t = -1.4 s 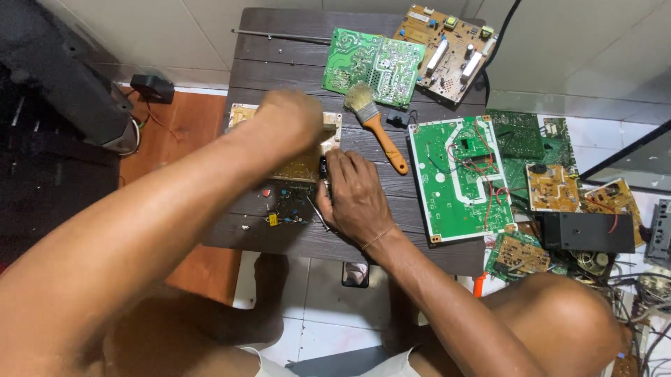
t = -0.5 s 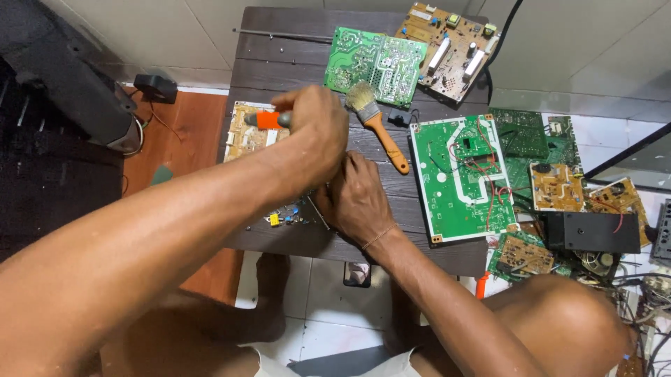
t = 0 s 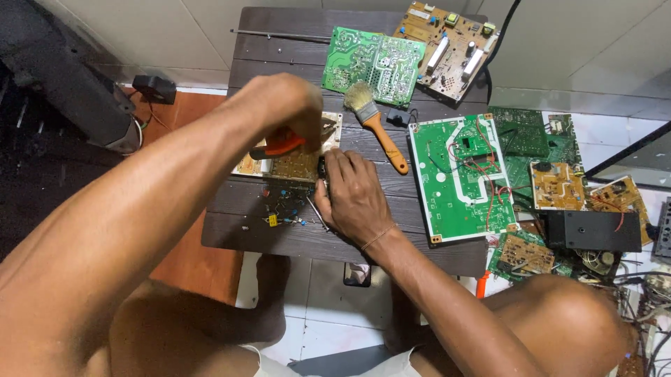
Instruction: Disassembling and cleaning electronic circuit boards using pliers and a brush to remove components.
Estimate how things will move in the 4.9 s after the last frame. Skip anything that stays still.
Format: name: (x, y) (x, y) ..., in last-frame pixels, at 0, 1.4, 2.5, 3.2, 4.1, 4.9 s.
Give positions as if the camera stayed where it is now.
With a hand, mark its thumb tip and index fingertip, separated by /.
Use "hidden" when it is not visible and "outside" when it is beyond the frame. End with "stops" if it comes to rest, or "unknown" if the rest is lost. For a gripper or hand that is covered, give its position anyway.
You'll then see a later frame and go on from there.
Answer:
orange-handled pliers: (296, 139) (305, 155) (301, 143) (294, 131) hidden (298, 130)
tan circuit board with black socket: (287, 152) (285, 140) (283, 138) (265, 135) (262, 125) (268, 140)
left hand: (308, 152)/(298, 141) (312, 174)/(299, 173) (298, 146)/(296, 150) (324, 173)/(307, 143) (346, 126)/(339, 135) (313, 132)/(316, 146)
right hand: (321, 180)/(326, 153) (323, 192)/(329, 165) (322, 178)/(328, 150) (311, 180)/(324, 184) (317, 181)/(322, 169) (314, 191)/(328, 186)

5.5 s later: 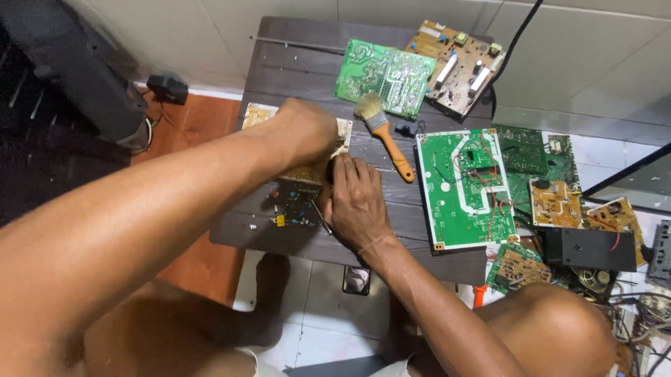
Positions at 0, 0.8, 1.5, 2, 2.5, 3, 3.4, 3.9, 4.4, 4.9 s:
orange-handled pliers: hidden hidden (319, 132) hidden hidden hidden (309, 125) (289, 146) (286, 130) hidden
tan circuit board with black socket: (296, 147) (298, 162) (279, 135) (270, 129) (290, 148) (263, 119) (270, 123) (275, 134) (289, 135) (270, 117)
left hand: (323, 141)/(312, 140) (333, 136)/(330, 138) (332, 142)/(326, 142) (317, 160)/(313, 147) (315, 147)/(313, 146) (365, 132)/(362, 136) (341, 162)/(319, 135) (309, 168)/(302, 157) (319, 143)/(305, 136) (314, 152)/(307, 150)
right hand: (329, 186)/(336, 153) (323, 184)/(327, 165) (319, 184)/(326, 172) (320, 186)/(331, 161) (324, 181)/(330, 154) (319, 182)/(324, 172) (320, 183)/(326, 177) (320, 188)/(327, 182) (328, 198)/(333, 165) (323, 185)/(328, 161)

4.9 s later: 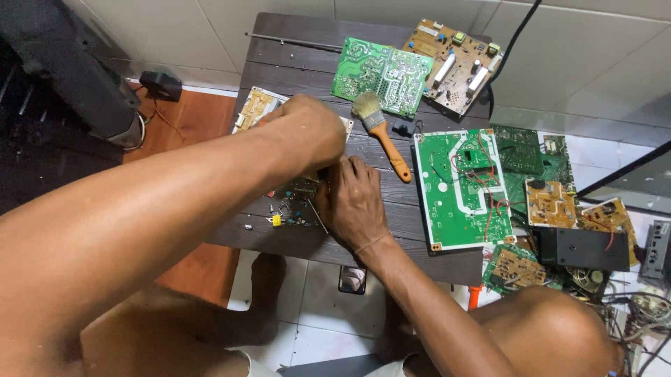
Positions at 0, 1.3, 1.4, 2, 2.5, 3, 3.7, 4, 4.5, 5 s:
orange-handled pliers: hidden (322, 128) (308, 136) (298, 157) hidden hidden (307, 158) hidden hidden hidden
tan circuit board with black socket: (270, 115) (277, 128) (274, 129) (299, 144) (263, 115) (308, 170) (303, 169) (271, 119) (278, 118) (297, 146)
left hand: (315, 151)/(307, 149) (322, 160)/(316, 149) (312, 162)/(308, 156) (281, 169)/(288, 170) (361, 128)/(349, 127) (348, 130)/(347, 131) (314, 160)/(317, 154) (363, 138)/(351, 139) (344, 146)/(342, 144) (320, 162)/(314, 160)
right hand: (323, 185)/(329, 161) (317, 191)/(329, 172) (315, 191)/(327, 171) (326, 181)/(327, 159) (323, 179)/(323, 167) (326, 178)/(325, 160) (328, 179)/(325, 161) (321, 176)/(322, 173) (324, 178)/(326, 174) (323, 180)/(328, 169)

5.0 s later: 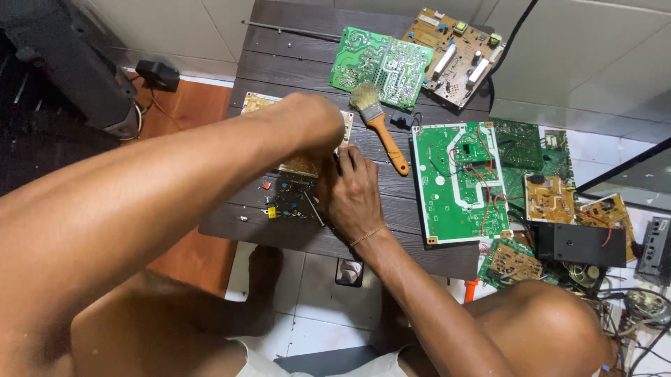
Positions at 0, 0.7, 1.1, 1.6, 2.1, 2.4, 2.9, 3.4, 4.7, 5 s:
orange-handled pliers: hidden hidden (316, 116) (297, 159) (295, 138) (298, 140) (302, 143) (306, 147) (299, 154) (332, 134)
tan circuit board with black socket: (294, 137) (269, 106) (275, 111) (298, 137) (295, 151) (305, 169) (298, 138) stops
left hand: (318, 153)/(312, 151) (349, 156)/(350, 150) (335, 158)/(326, 132) (321, 153)/(315, 147) (297, 144)/(291, 146) (352, 137)/(351, 136) (313, 155)/(305, 157) (312, 167)/(294, 173) (311, 163)/(294, 170) (323, 129)/(318, 129)
right hand: (320, 172)/(325, 160) (322, 172)/(327, 171) (320, 176)/(323, 172) (318, 170)/(327, 163) (325, 172)/(326, 147) (322, 170)/(322, 158) (325, 168)/(328, 159) (322, 167)/(323, 150) stops

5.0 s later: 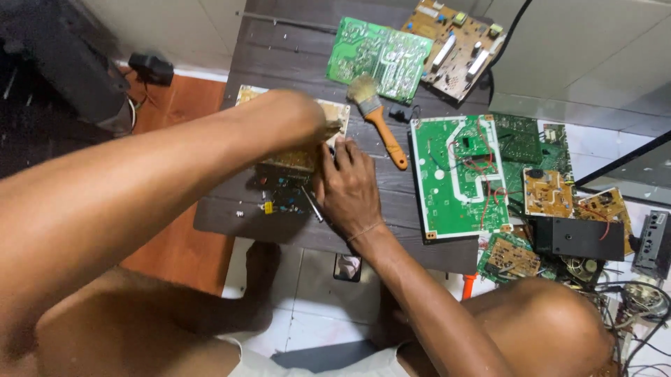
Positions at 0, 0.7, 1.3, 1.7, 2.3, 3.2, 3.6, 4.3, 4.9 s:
orange-handled pliers: (329, 128) hidden hidden hidden (279, 130) (282, 122) (282, 126) (276, 124) (278, 121)
tan circuit board with black socket: (292, 131) (263, 92) (288, 128) (261, 101) (290, 132) (295, 136) (300, 136) stops
left hand: (320, 123)/(314, 122) (380, 124)/(363, 136) (315, 158)/(307, 138) (327, 146)/(320, 143) (284, 157)/(269, 123) (286, 146)/(268, 125) (287, 149)/(280, 143) (285, 149)/(261, 134) (286, 145)/(264, 133)
right hand: (321, 165)/(322, 143) (317, 162)/(319, 168) (313, 164)/(322, 154) (317, 166)/(317, 154) (319, 158)/(327, 135) (346, 132)/(345, 128) (343, 130)/(340, 122) (359, 129)/(350, 125) (346, 125)/(345, 112)

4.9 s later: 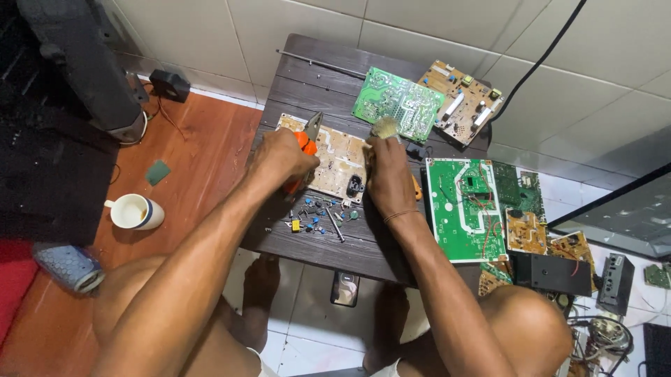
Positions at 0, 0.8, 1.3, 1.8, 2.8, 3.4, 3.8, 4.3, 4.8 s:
orange-handled pliers: (305, 145) (306, 142) (307, 142) (308, 143) (315, 145) (320, 148) (321, 147) (321, 147) (327, 148)
left hand: (312, 165)/(289, 153) (313, 161)/(296, 151) (313, 161)/(298, 150) (314, 162)/(296, 151) (314, 171)/(302, 154) stops
right hand: (366, 154)/(367, 143) (364, 156)/(368, 152) (367, 157)/(364, 151) (370, 161)/(363, 154) (366, 162)/(367, 162) (363, 159)/(369, 155) (370, 157)/(370, 156) (369, 165)/(369, 157) (342, 188)/(360, 171)

